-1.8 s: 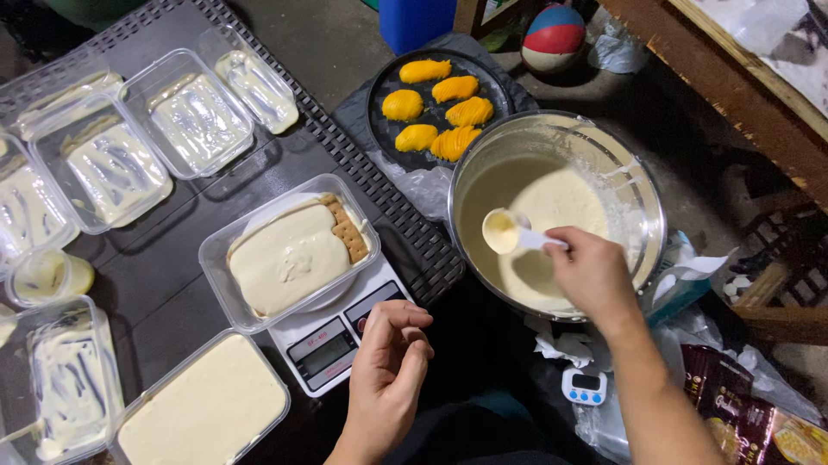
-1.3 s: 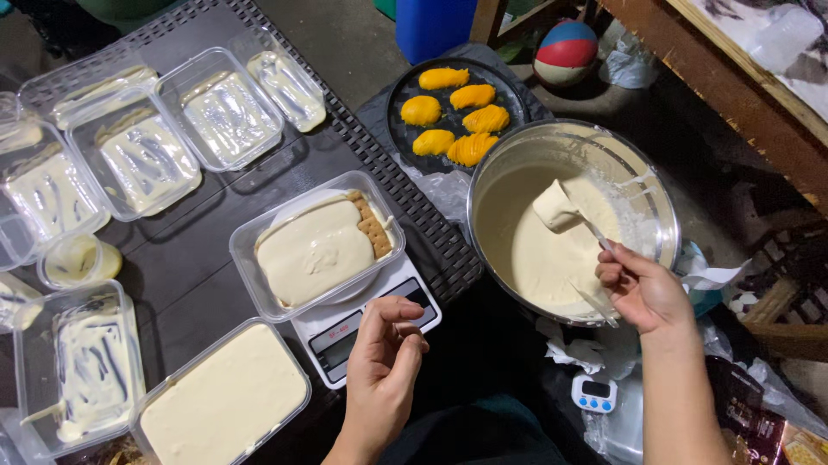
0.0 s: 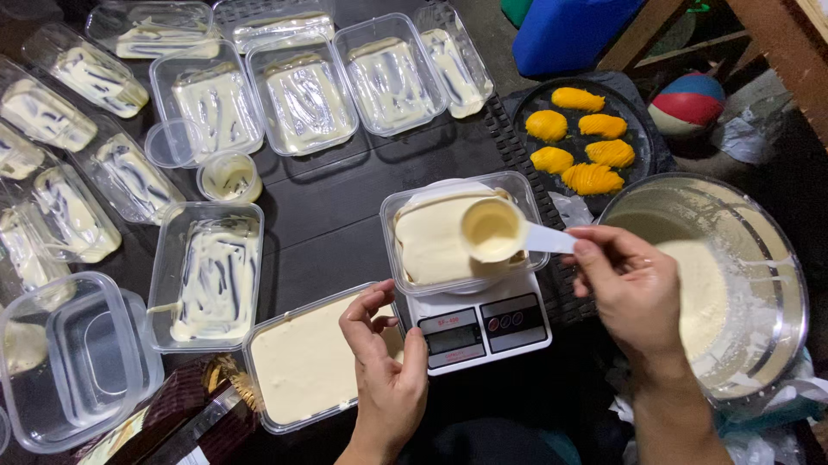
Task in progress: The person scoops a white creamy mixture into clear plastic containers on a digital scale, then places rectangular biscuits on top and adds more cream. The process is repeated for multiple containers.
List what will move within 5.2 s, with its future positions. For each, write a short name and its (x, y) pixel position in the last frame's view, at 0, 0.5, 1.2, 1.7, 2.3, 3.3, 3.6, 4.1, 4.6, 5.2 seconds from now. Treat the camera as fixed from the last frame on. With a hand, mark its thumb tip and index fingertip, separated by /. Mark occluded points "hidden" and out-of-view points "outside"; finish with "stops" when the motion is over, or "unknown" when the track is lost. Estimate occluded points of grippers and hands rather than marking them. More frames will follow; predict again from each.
white plastic measuring scoop: (506, 232) (450, 247) (453, 212) (460, 227) (495, 210) (517, 234) (481, 238) (524, 238) (516, 235) (499, 218)
right hand: (580, 246)/(571, 232) (522, 251)/(512, 242) (522, 225)/(512, 214) (532, 241)/(522, 229) (562, 234)/(552, 222) (592, 242)/(580, 232) (559, 244)/(546, 235) (599, 242)/(590, 230) (571, 229)/(568, 217) (566, 217)/(561, 206)

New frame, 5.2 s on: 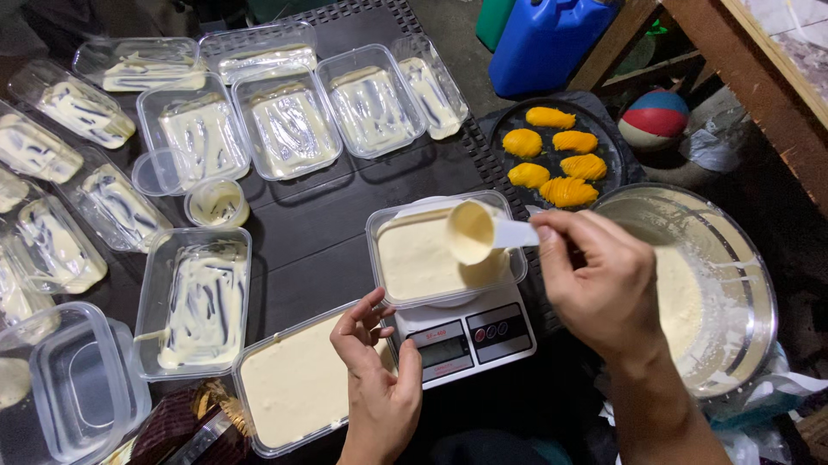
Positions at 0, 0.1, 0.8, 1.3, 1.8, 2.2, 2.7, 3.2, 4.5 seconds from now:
white plastic measuring scoop: (484, 232) (476, 246) (495, 222) (485, 228) (471, 248) (486, 252) (494, 244) (502, 227) (607, 306)
left hand: (408, 345)/(369, 299) (408, 344)/(369, 298) (407, 346)/(361, 300) (407, 347)/(358, 305) (411, 349)/(355, 301) (414, 348)/(363, 304) (411, 347)/(359, 302) (417, 348)/(378, 304) (527, 371)/(513, 321)
right hand: (546, 229)/(541, 219) (537, 240)/(533, 230) (565, 231)/(562, 218) (556, 264)/(553, 245) (550, 317)/(531, 292) (563, 314)/(536, 285) (577, 318)/(553, 294) (582, 255)/(570, 245) (618, 322)/(613, 313)

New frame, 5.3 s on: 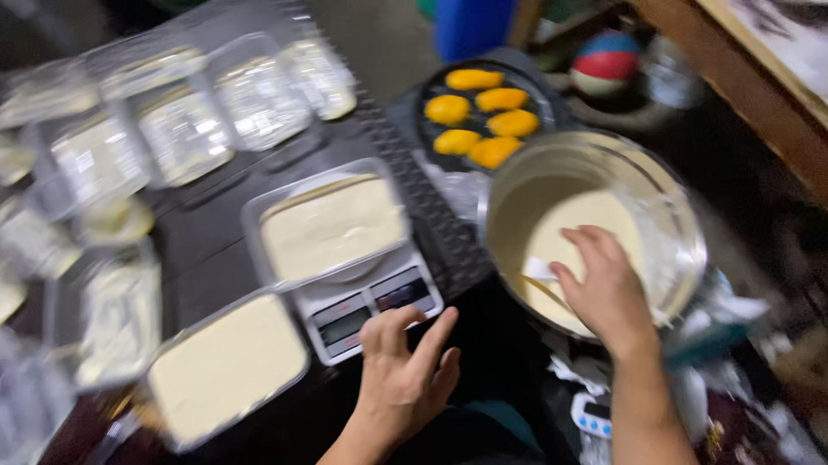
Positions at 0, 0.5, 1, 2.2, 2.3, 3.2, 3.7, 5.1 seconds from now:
rectangular graham cracker: hidden hidden hidden outside (49, 457) (265, 425) (306, 221) (317, 371)
rectangular graham cracker: hidden hidden hidden outside (42, 439) (261, 434) (295, 389) (312, 379)
left hand: (451, 355)/(452, 314) (258, 439)/(225, 420) outside outside outside (254, 446)/(197, 378) (274, 395)/(225, 335) (304, 377)/(267, 315)
right hand: (554, 265)/(565, 230) (286, 405)/(261, 396) (86, 452)/(48, 456) (85, 441)/(33, 440) (117, 425)/(91, 410) outside/(305, 434) (356, 245)/(328, 205) (355, 431)/(343, 380)

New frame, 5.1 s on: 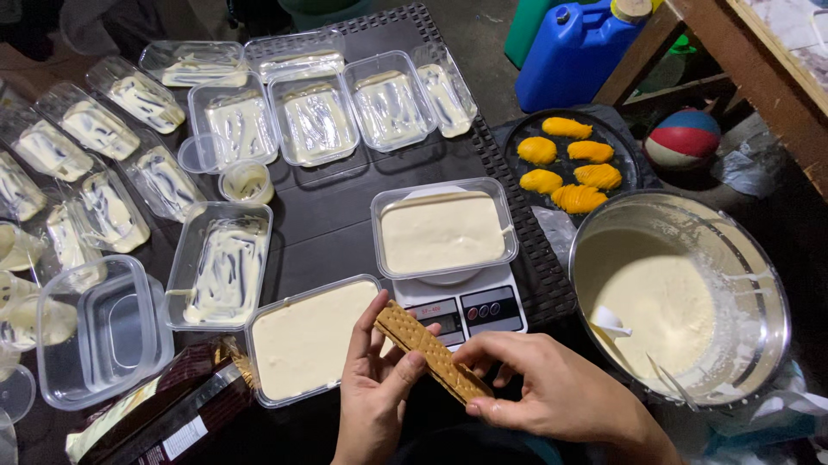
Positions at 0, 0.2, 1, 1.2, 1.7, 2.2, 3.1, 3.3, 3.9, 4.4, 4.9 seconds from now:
rectangular graham cracker: (433, 353) (435, 358) (439, 360) (441, 354) (446, 346) (442, 340) (355, 370) (354, 367) (443, 211) (435, 211) (436, 212)
rectangular graham cracker: (428, 359) (430, 364) (433, 365) (435, 360) (438, 352) (435, 346) (358, 375) (358, 372) (410, 321) (409, 314) (410, 313)
left hand: (421, 355)/(386, 295) (422, 359)/(387, 300) (426, 367)/(377, 299) (441, 374)/(382, 297) (445, 362)/(390, 291) (444, 359)/(388, 289) (361, 378)/(302, 325) (363, 384)/(296, 326) (404, 320)/(354, 270) (405, 314)/(354, 266) (407, 313)/(357, 263)
right hand: (471, 411)/(458, 366) (469, 416)/(463, 368) (470, 418)/(462, 367) (469, 413)/(464, 364) (474, 406)/(470, 354) (474, 388)/(471, 350) (416, 404)/(400, 369) (407, 409)/(391, 374) (490, 235)/(469, 207) (477, 229)/(458, 207) (476, 229)/(458, 209)

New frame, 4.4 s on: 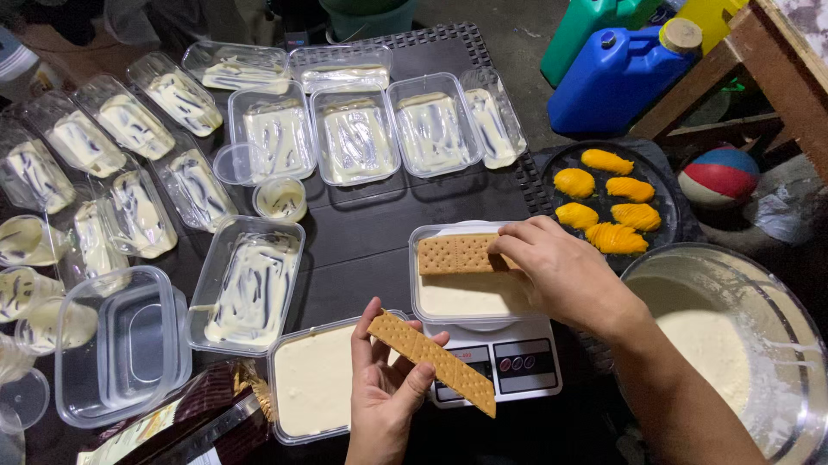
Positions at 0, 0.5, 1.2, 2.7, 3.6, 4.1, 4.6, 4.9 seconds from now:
rectangular graham cracker: (433, 362) (434, 361) (434, 362) (481, 285) (478, 287) (477, 288) (478, 288) (485, 283)
left hand: (431, 364)/(378, 301) (433, 363)/(381, 298) (433, 363)/(381, 298) (442, 312)/(434, 285) (494, 334)/(458, 278) (490, 334)/(453, 280) (486, 337)/(452, 282) (483, 336)/(451, 267)
right hand: (512, 275)/(494, 250) (511, 274)/(494, 251) (505, 271)/(500, 248) (520, 309)/(519, 277) (499, 282)/(486, 259) (495, 280)/(487, 258) (495, 280)/(489, 257) (551, 261)/(548, 236)

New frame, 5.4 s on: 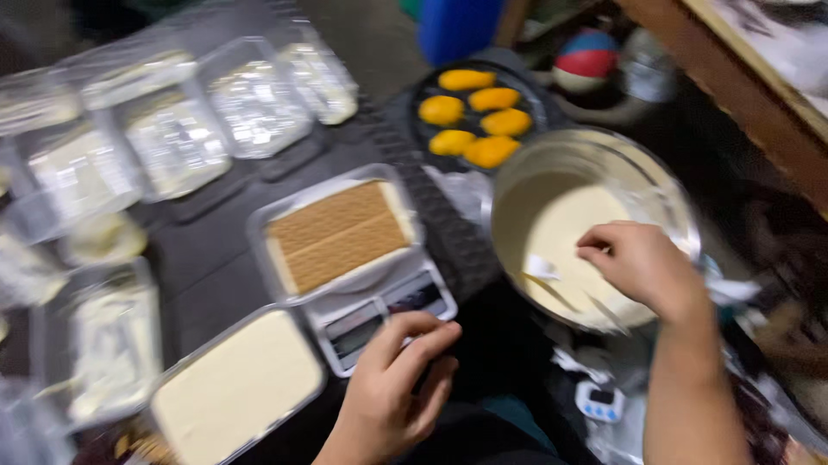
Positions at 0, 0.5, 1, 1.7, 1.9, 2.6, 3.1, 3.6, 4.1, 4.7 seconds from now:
white plastic measuring scoop: (538, 269) (525, 264) (535, 204) (529, 267) (534, 273) (539, 237) (518, 247) (541, 233) (559, 231) (560, 235)
left hand: (450, 359)/(453, 324) (527, 347)/(508, 306) (540, 338)/(507, 298) (523, 375)/(519, 339) (451, 352)/(430, 308) (464, 338)/(431, 302) (542, 368)/(531, 334) (528, 359)/(513, 314) (507, 313)/(514, 293) (504, 311)/(509, 291)
right hand: (579, 254)/(579, 246) (536, 275)/(538, 273) (557, 220)/(545, 216) (570, 278)/(558, 268) (567, 295)/(555, 286) (582, 268)/(569, 262) (560, 276)/(548, 267) (586, 271)/(572, 258) (599, 275)/(588, 258) (600, 280)/(587, 265)

